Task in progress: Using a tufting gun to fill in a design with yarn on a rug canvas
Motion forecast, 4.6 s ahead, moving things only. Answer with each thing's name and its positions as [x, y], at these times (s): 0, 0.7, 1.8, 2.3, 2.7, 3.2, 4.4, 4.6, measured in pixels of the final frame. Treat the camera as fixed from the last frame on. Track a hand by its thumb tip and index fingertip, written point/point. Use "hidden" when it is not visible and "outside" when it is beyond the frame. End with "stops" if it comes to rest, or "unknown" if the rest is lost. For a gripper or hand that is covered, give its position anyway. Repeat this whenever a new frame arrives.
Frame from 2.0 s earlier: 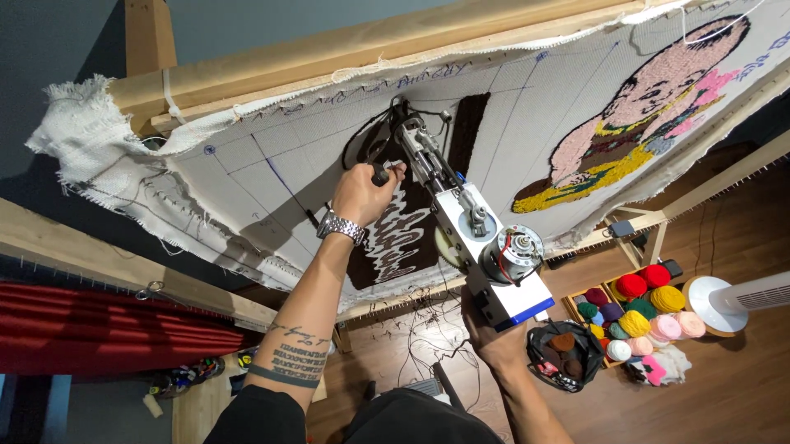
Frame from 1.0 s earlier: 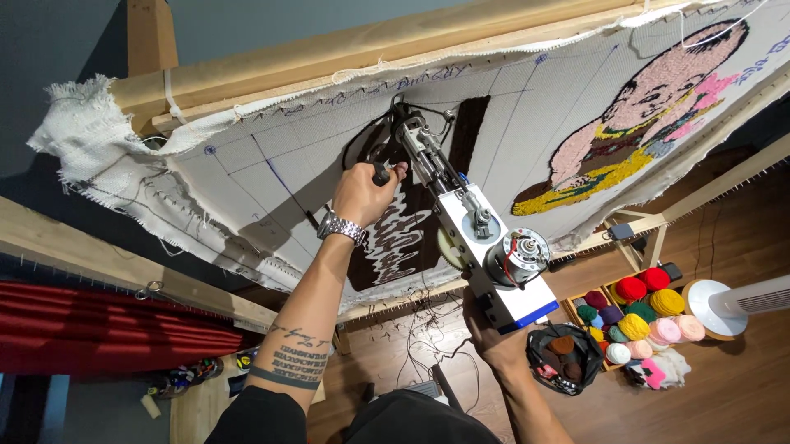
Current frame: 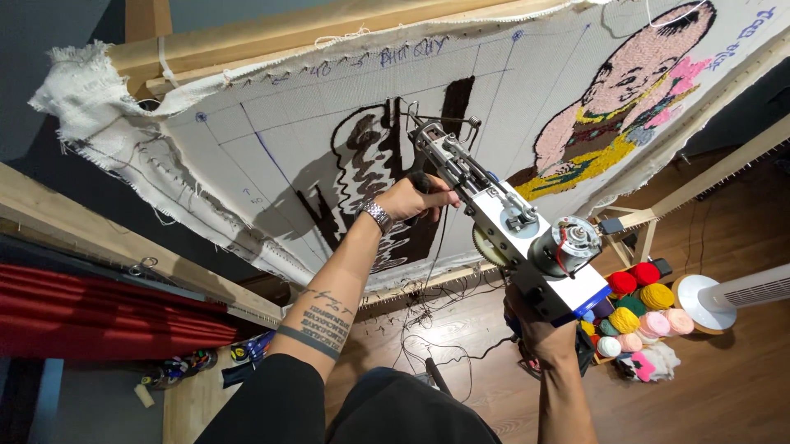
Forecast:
tufting gun: [513, 226] [498, 223] [497, 216] [491, 213] [488, 206] [467, 202] [458, 198] [460, 196]
left hand: [458, 193]/[454, 197] [440, 214]/[438, 215] [443, 212]/[443, 201] [440, 211]/[441, 198] [440, 206]/[436, 193] [423, 182]/[417, 177] [417, 165]/[410, 164] [417, 164]/[412, 163]
right hand: [500, 294]/[510, 292] [507, 299]/[525, 279] [498, 287]/[507, 278] [494, 283]/[504, 273] [495, 279]/[504, 265] [455, 267]/[483, 244] [451, 264]/[458, 244] [451, 264]/[455, 247]

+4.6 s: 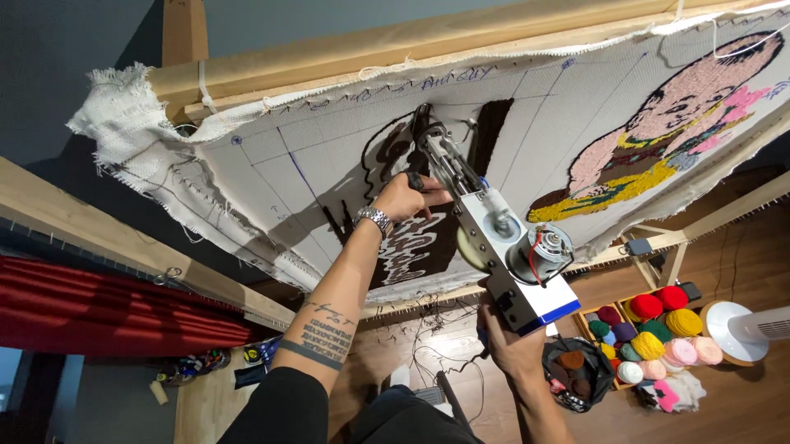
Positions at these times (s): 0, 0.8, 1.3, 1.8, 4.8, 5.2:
tufting gun: [496, 234] [507, 231] [529, 244] [546, 252] [618, 250] [620, 255]
left hand: [451, 198]/[445, 193] [454, 192]/[442, 187] [475, 217]/[461, 218] [490, 228]/[483, 231] [438, 153]/[440, 155] [439, 150]/[441, 138]
right hand: [484, 307]/[489, 289] [492, 306]/[495, 284] [527, 331]/[541, 307] [547, 339]/[565, 309] [618, 325]/[613, 317] [610, 329]/[626, 328]

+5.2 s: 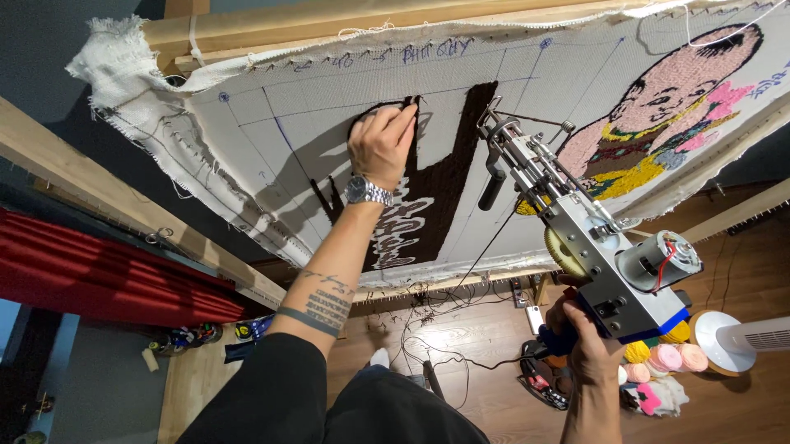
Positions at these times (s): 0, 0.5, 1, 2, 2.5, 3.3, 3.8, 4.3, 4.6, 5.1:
tufting gun: [583, 234] [585, 240] [580, 239] [568, 230] [571, 231] [567, 230] [561, 232] stops
left hand: [412, 120]/[413, 108] [400, 117]/[402, 116] [413, 125]/[408, 114] [436, 106]/[437, 117] [463, 141]/[448, 160] [437, 165]/[428, 171] [413, 132]/[405, 131] [402, 139]/[402, 143] [405, 132]/[406, 135] [447, 191]/[442, 176]
right hand: [567, 303]/[585, 305] [566, 313]/[588, 328] [572, 318]/[568, 315] [551, 305]/[574, 293] [555, 310]/[568, 302] [550, 308]/[570, 304] [547, 309]/[561, 301] [550, 309]/[567, 304] [549, 310]/[564, 303] [546, 313]/[561, 310]

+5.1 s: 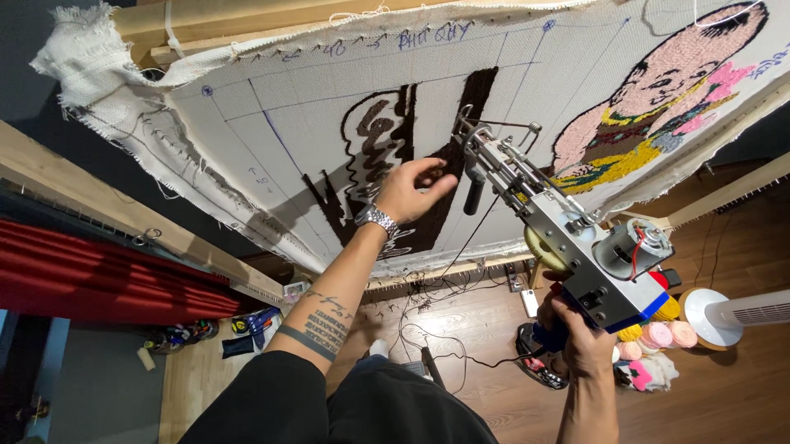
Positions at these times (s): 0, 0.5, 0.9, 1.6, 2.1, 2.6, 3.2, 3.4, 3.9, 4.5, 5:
tufting gun: [565, 224] [537, 225] [542, 222] [531, 214] [512, 204] [507, 197] [464, 203] [463, 202] [462, 199] [464, 198] [465, 194]
left hand: [452, 181]/[444, 165] [470, 199]/[464, 197] [470, 198]/[469, 197] [466, 199]/[462, 193] [457, 193]/[454, 188] [458, 186]/[454, 182] [422, 179]/[419, 175] [424, 176]/[418, 169] [416, 154]/[407, 174] [409, 141]/[407, 161] [407, 138]/[404, 160]
right hand: [554, 303]/[570, 299] [536, 302]/[543, 299] [538, 304]/[548, 299] [525, 299]/[536, 294] [512, 272]/[512, 277] [503, 265]/[503, 268] [458, 273]/[481, 256] [446, 276]/[467, 264] [444, 271]/[463, 263] [447, 268]/[461, 246] [450, 267]/[459, 253]

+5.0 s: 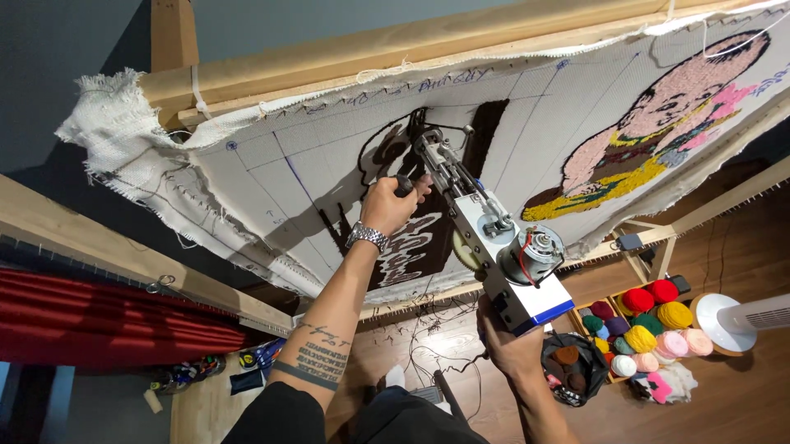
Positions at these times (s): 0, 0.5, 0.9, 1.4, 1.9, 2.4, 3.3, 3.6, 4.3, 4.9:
tufting gun: [491, 232] [494, 230] [497, 230] [505, 230] [532, 246] [568, 261] [531, 290] [495, 268] [510, 261] [522, 247]
left hand: [429, 179]/[425, 200] [431, 176]/[411, 201] [432, 173]/[418, 199] [436, 173]/[413, 204] [481, 228]/[470, 224] [497, 219]/[486, 222] [459, 241]/[467, 248] [430, 235]/[431, 246] [436, 236]/[441, 244] [442, 232]/[446, 232]
right hand: [481, 307]/[488, 291] [483, 307]/[489, 289] [486, 308]/[491, 293] [494, 308]/[501, 279] [532, 344]/[535, 306] [561, 359]/[563, 320] [576, 403]/[587, 407] [587, 427]/[601, 432] [591, 293]/[585, 305] [566, 336]/[560, 279]

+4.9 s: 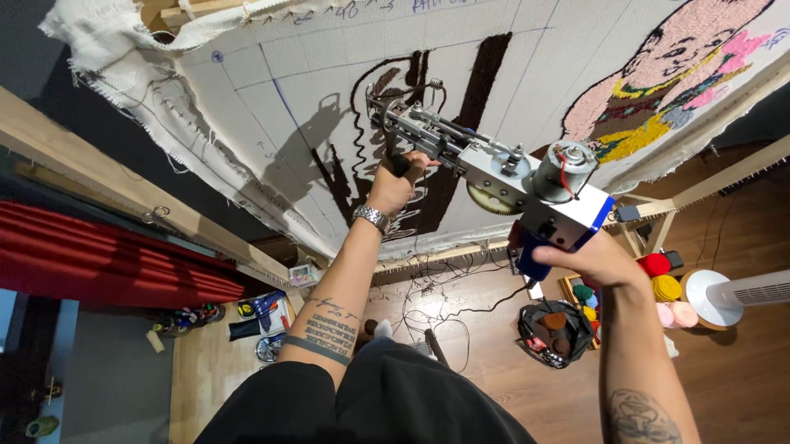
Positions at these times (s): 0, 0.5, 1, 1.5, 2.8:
tufting gun: [504, 175] [534, 186] [527, 181] [520, 176] [473, 167]
left hand: [425, 158]/[430, 160] [464, 161]/[461, 159] [463, 159]/[456, 158] [462, 160]/[453, 158] [427, 123]/[428, 138]
right hand: [537, 259]/[538, 210] [539, 256]/[549, 249] [531, 252]/[541, 244] [516, 253]/[529, 237] [463, 236]/[479, 225]

